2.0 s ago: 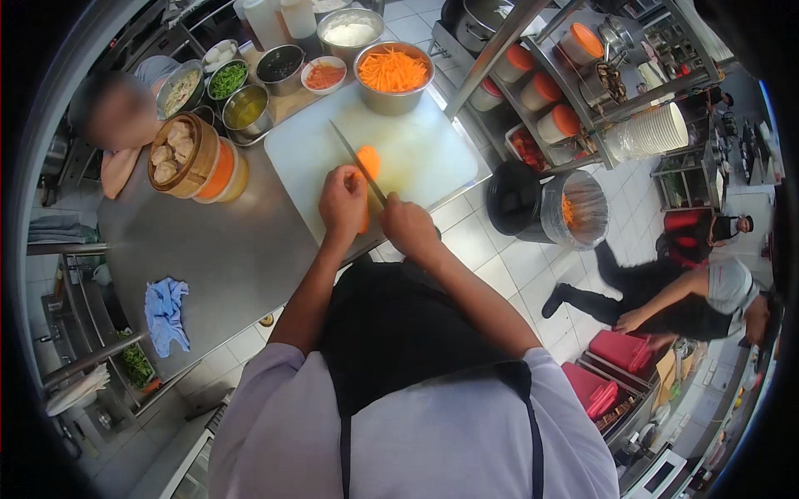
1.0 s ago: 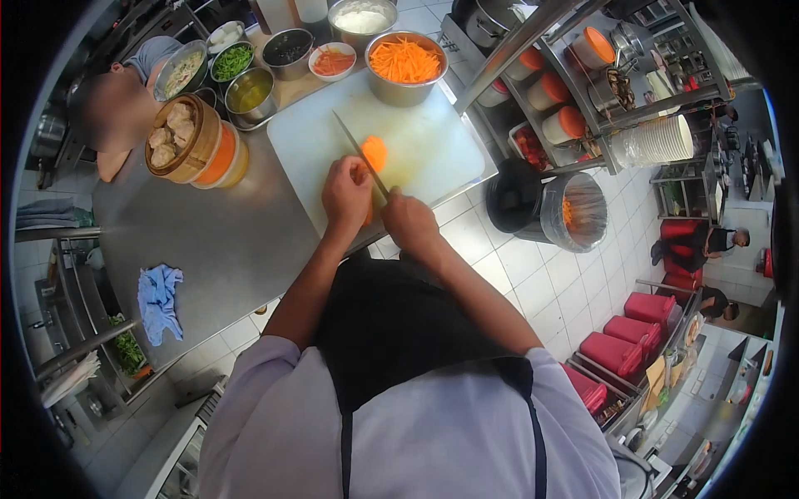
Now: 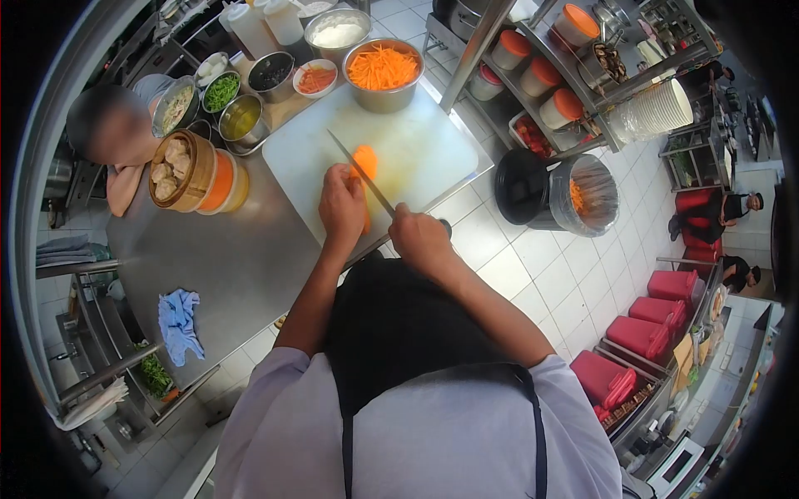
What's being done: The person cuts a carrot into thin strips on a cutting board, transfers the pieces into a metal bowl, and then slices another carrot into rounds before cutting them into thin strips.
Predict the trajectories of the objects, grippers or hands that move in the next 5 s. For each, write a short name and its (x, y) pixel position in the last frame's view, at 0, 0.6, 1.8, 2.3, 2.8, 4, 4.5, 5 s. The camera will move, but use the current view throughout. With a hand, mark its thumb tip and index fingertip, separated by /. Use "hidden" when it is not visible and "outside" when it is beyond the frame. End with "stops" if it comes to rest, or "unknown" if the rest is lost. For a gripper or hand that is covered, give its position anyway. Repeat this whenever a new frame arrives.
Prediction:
chef's knife: (368, 182) (358, 176) (360, 180) (353, 173) (358, 172) (355, 179) (358, 177) (363, 190)
left hand: (356, 184)/(343, 168) (359, 186)/(352, 180) (362, 201)/(353, 179) (364, 201)/(352, 174) (361, 200)/(350, 179) stops
right hand: (399, 226)/(405, 222) (384, 214)/(389, 209) (392, 226)/(397, 221) (380, 210)/(387, 207) (389, 217)/(394, 212) (386, 222)/(391, 216) (391, 221)/(395, 214) (396, 236)/(401, 230)

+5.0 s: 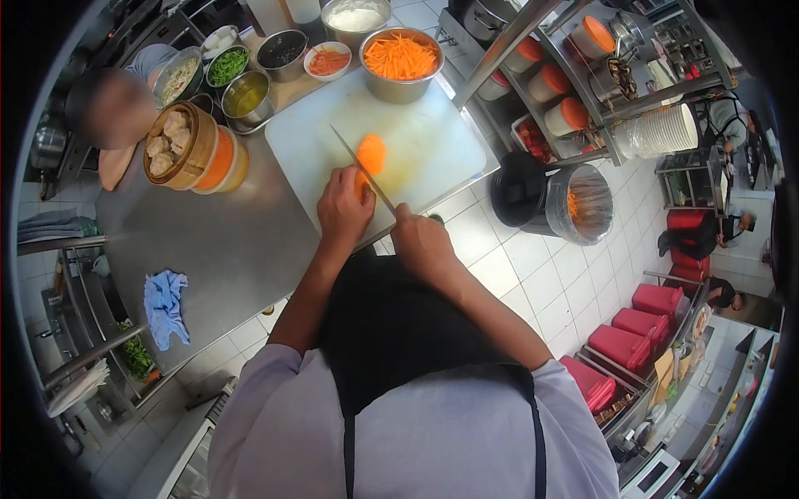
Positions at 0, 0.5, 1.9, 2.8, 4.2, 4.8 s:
chef's knife: (371, 181) (359, 167) (424, 196) (456, 225) (395, 160) (402, 169)
peeled carrot: (360, 188) (357, 187) (332, 190) (309, 176) stops
left hand: (366, 186)/(358, 170) (365, 186)/(357, 169) (334, 189)/(317, 164) (392, 167)/(392, 146) (376, 165)/(380, 149) (373, 189)/(375, 145)
right hand: (401, 231)/(407, 225) (383, 208)/(388, 203) (443, 252)/(452, 250) (460, 265)/(466, 263) (416, 202)/(422, 198) (421, 206)/(428, 207)

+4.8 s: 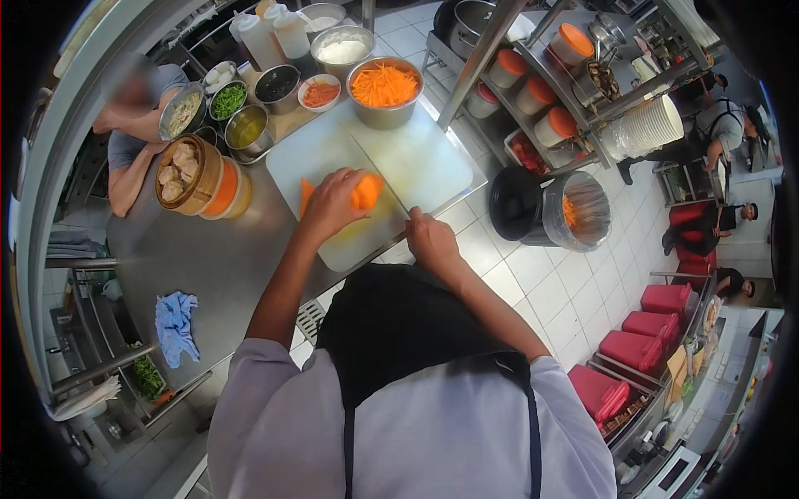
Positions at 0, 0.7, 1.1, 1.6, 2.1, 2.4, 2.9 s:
chef's knife: (391, 190) (389, 189) (389, 190) (385, 181) (374, 171) stops
left hand: (365, 210)/(364, 169) (368, 213)/(359, 185) (367, 211)/(361, 185) (364, 192)/(369, 185) stops
right hand: (411, 223)/(418, 223) (413, 228)/(416, 225) (413, 228)/(417, 225) (403, 214)/(409, 209) (397, 208)/(398, 205) stops

